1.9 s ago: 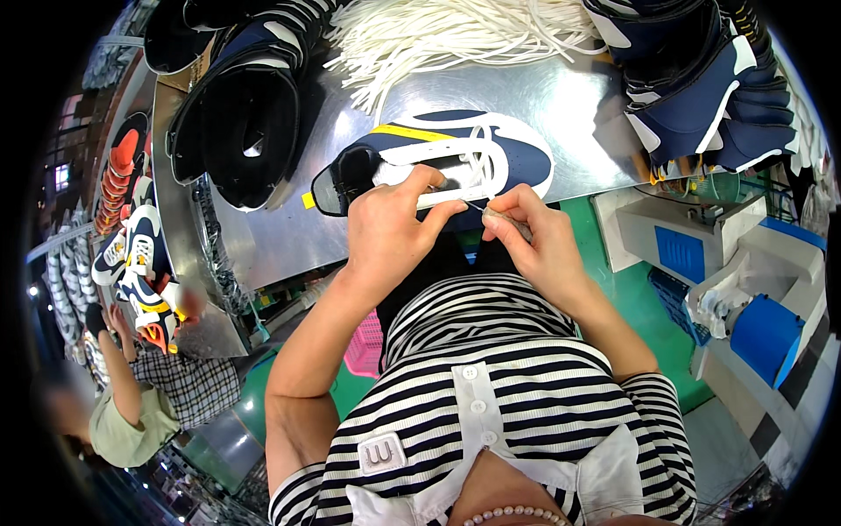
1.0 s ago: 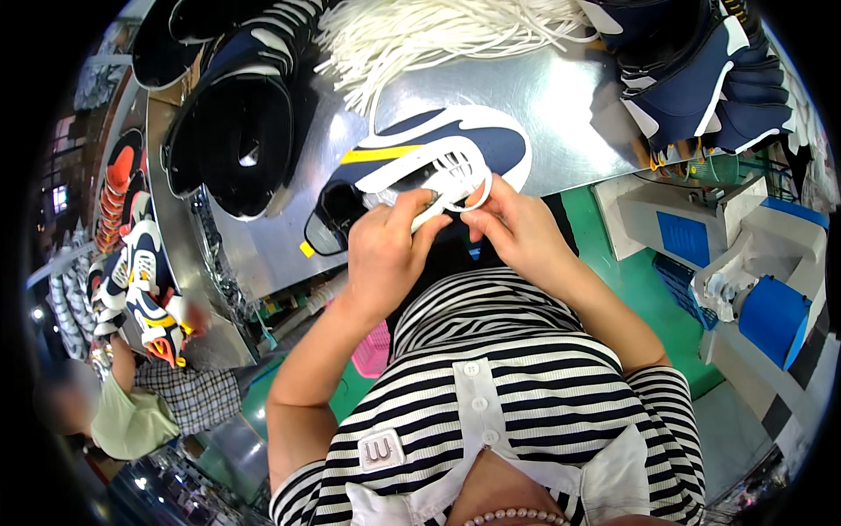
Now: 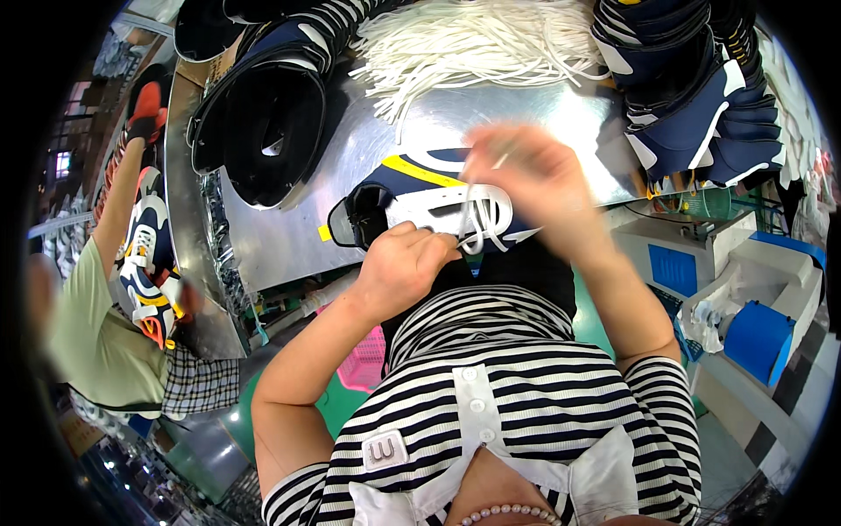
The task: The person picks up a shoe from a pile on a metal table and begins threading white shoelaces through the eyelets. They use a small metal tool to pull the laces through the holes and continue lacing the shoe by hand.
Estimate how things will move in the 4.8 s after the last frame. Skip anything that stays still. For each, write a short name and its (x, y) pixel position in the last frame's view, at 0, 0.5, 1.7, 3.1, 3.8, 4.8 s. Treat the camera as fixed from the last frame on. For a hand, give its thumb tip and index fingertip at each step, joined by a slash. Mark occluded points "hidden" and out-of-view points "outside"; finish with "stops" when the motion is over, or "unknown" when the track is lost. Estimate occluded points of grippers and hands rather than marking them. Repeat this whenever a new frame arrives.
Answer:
navy, white and yellow shoe upper: (440, 204) (426, 212) (427, 202) (428, 157) (426, 165) (432, 170)
white shoelace: (476, 221) (463, 229) (461, 205) (476, 183) (465, 159) (457, 173)
small metal lacing hook tool: (515, 158) (463, 182) (507, 180) (508, 269) hidden (483, 208)
left hand: (451, 259)/(447, 246) (441, 208)/(411, 184) (422, 202)/(394, 176) (447, 202)/(442, 181) (452, 193)/(436, 183) (457, 212)/(442, 200)
right hand: (476, 170)/(465, 139) (440, 191)/(437, 185) (504, 189)/(501, 174) (479, 282)/(479, 272) (490, 191)/(497, 178) (481, 207)/(487, 206)

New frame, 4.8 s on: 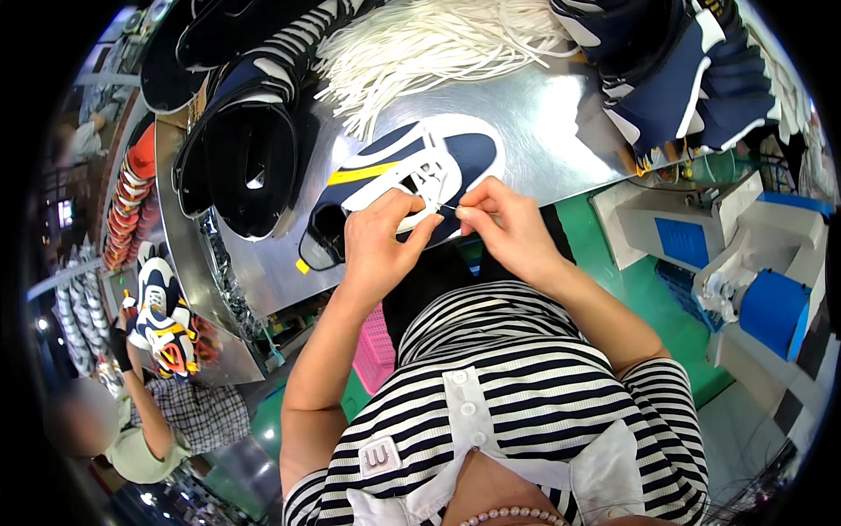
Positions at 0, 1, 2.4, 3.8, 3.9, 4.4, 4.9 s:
navy, white and yellow shoe upper: (405, 181) (412, 211) (404, 216) (395, 216) (395, 215) (402, 214) (407, 215)
white shoelace: (430, 180) (445, 225) (436, 213) (432, 214) (433, 214) (437, 218) (438, 224)
small metal lacing hook tool: (463, 210) hidden (442, 163) (454, 197) (452, 196) (441, 198) (430, 206)
left hand: (436, 219)/(419, 210) (438, 250)/(434, 243) (410, 210)/(390, 179) (417, 211)/(394, 184) (416, 211)/(394, 184) (419, 212)/(394, 186) (416, 217)/(392, 190)
right hand: (460, 210)/(467, 208) (440, 162)/(436, 138) (415, 180)/(416, 177) (445, 201)/(447, 193) (443, 201)/(445, 193) (441, 203)/(444, 195) (443, 213)/(450, 203)

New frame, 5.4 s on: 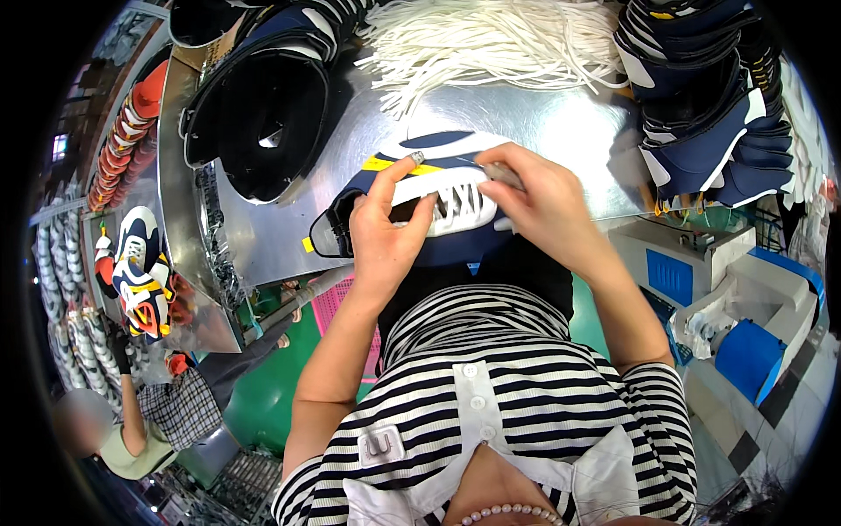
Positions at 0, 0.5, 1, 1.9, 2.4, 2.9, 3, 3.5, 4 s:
navy, white and yellow shoe upper: (428, 197) (423, 189) (428, 197) (428, 179) (435, 180) (434, 176) (435, 175) (441, 191) (443, 202)
white shoelace: (459, 201) (442, 196) (447, 198) (463, 179) (463, 170) (467, 173) (468, 172) (480, 189) (476, 194)
small metal lacing hook tool: (497, 172) (477, 203) (475, 192) (494, 206) (490, 179) (490, 223) (490, 221) (524, 194) (506, 207)
left hand: (435, 198)/(419, 167) (420, 195)/(405, 158) (423, 186)/(416, 155) (429, 217)/(419, 194) (444, 218)/(428, 194) (451, 210)/(434, 193) (450, 212)/(437, 194) (458, 234)/(455, 211) (443, 224)/(431, 200)
right hand: (484, 184)/(486, 169) (468, 203)/(453, 180) (453, 201)/(448, 192) (462, 211)/(465, 210) (454, 181)/(459, 182) (478, 221)/(485, 221) (477, 220)/(485, 220) (503, 203)/(511, 195) (487, 213)/(484, 199)

